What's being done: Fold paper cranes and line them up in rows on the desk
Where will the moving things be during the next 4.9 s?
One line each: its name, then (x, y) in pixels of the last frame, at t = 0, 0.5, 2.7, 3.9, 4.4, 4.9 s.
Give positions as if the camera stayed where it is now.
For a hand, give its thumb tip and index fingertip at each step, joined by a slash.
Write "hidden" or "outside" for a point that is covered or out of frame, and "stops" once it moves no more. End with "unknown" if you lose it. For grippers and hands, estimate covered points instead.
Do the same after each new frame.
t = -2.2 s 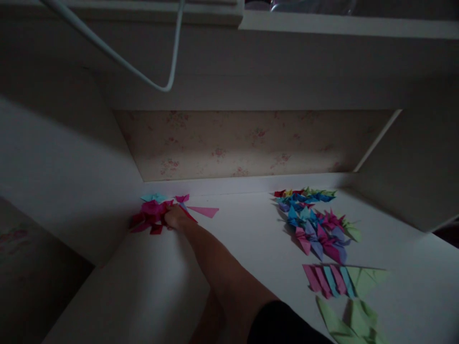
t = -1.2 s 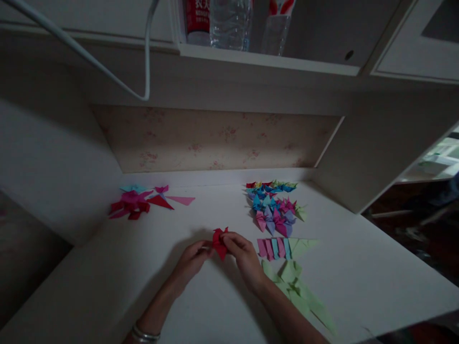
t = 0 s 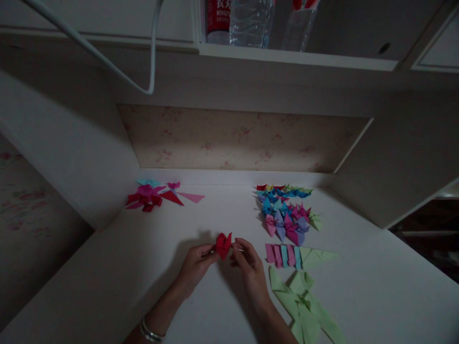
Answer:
red paper crane: (224, 246) (225, 252) hidden hidden (311, 186) (323, 234)
right hand: (236, 248)/(235, 241) (235, 253)/(229, 252) unknown

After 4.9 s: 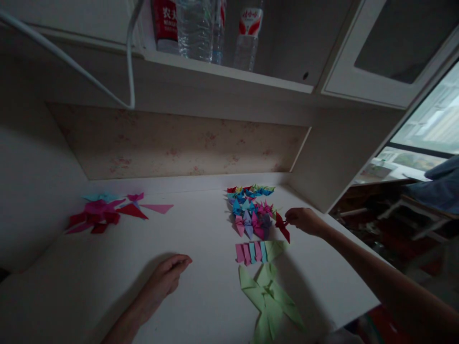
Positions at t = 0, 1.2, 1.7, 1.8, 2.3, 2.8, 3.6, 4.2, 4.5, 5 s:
pink folded paper triangle: (161, 208) (161, 208) (161, 208) (161, 208) (159, 206) (154, 210) (180, 236) (182, 247) (182, 245) (180, 241)
left hand: (192, 260)/(191, 264) (189, 261)/(190, 265) (171, 255)/(175, 251) (171, 255)/(176, 252) (167, 216)/(170, 216) (172, 212)/(176, 205) (165, 242)/(164, 234) (171, 252)/(176, 247) (163, 243)/(167, 234) (169, 245)/(171, 246)
right hand: (292, 220)/(285, 220) (263, 215)/(260, 215) (171, 248)/(166, 253) (172, 248)/(166, 253) (171, 249)/(164, 256) (174, 249)/(166, 256) (186, 238)/(183, 246) (190, 235)/(188, 233) (189, 235)/(187, 236) (199, 229)/(191, 238)

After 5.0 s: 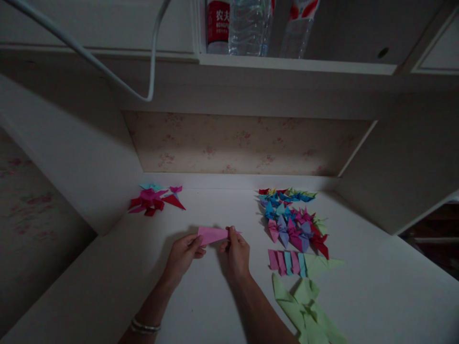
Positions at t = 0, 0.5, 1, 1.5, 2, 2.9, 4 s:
pink folded paper triangle: (212, 235) (216, 234) (217, 233) (215, 232) (215, 233) (213, 231) (334, 272)
left hand: (205, 237)/(206, 238) (204, 237)/(205, 232) (207, 236)/(207, 234) (208, 235)/(207, 235) (209, 236)/(209, 237) (206, 236)/(206, 246) (212, 240)/(212, 246)
right hand: (232, 227)/(224, 234) (237, 228)/(228, 229) (219, 232)/(214, 245) (230, 226)/(225, 235) (221, 230)/(215, 242) (228, 227)/(224, 238) (346, 277)/(346, 271)

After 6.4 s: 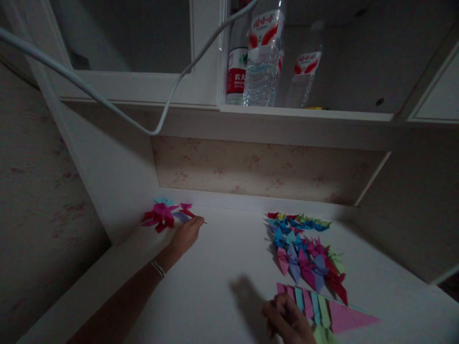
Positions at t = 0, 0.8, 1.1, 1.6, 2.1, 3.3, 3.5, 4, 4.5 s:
red folded paper triangle: (190, 214) (197, 239) (194, 245) (202, 252) (220, 258) (221, 264) stops
left hand: (198, 225)/(205, 223) (208, 261)/(212, 255) (185, 248)/(195, 247) (193, 252)/(194, 252) (209, 262)/(210, 262) (210, 261)/(211, 260) (211, 261)/(210, 261) stops
right hand: (267, 300)/(278, 318) (217, 257)/(210, 262) (216, 261)/(213, 260) (226, 258)/(227, 255) (219, 259)/(214, 270) (240, 257)/(234, 263) (239, 257)/(234, 259) (244, 255)/(239, 260) (249, 256)/(245, 255)

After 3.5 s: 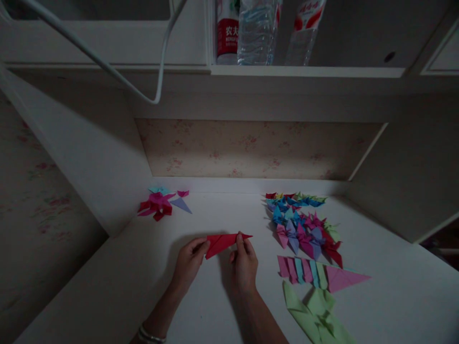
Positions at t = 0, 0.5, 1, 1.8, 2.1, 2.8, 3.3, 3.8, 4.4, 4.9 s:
red folded paper triangle: (222, 243) (224, 245) (224, 244) (232, 248) (250, 267) (363, 293) (362, 279) (353, 280) (348, 282) (343, 279)
left hand: (212, 241)/(212, 242) (212, 244)/(212, 245) (213, 243)/(214, 245) (218, 250)/(216, 244) (232, 264)/(233, 268) (328, 277)/(332, 282) (336, 269)/(334, 271) (320, 253)/(311, 264) (216, 253)/(203, 263) (211, 252)/(199, 262)
right hand: (241, 235)/(235, 238) (245, 233)/(240, 238) (250, 233)/(246, 234) (239, 237)/(233, 246) (253, 252)/(249, 261) (421, 287)/(410, 291) (412, 286)/(400, 289) (386, 284)/(377, 288) (387, 285)/(383, 286) (227, 234)/(226, 238)

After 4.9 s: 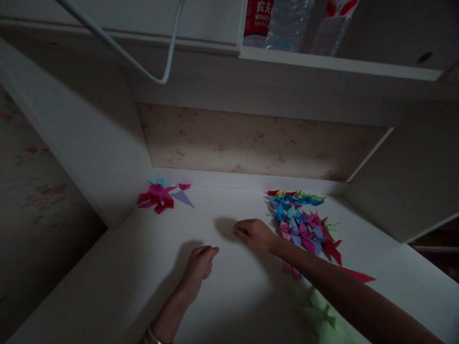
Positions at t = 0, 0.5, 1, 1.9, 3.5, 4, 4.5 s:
lavender folded paper triangle: (182, 198) (182, 197) (203, 217) (225, 247) hidden (355, 280) (346, 288)
left hand: (219, 248)/(206, 258) (216, 246)/(212, 255) (220, 243)/(208, 252) (223, 249)/(222, 256) (228, 254)/(226, 253) (226, 254)/(227, 254) (227, 250)/(226, 253)
right hand: (234, 231)/(232, 235) (189, 211)/(191, 207) (217, 224)/(216, 224) (245, 251)/(245, 262) unknown

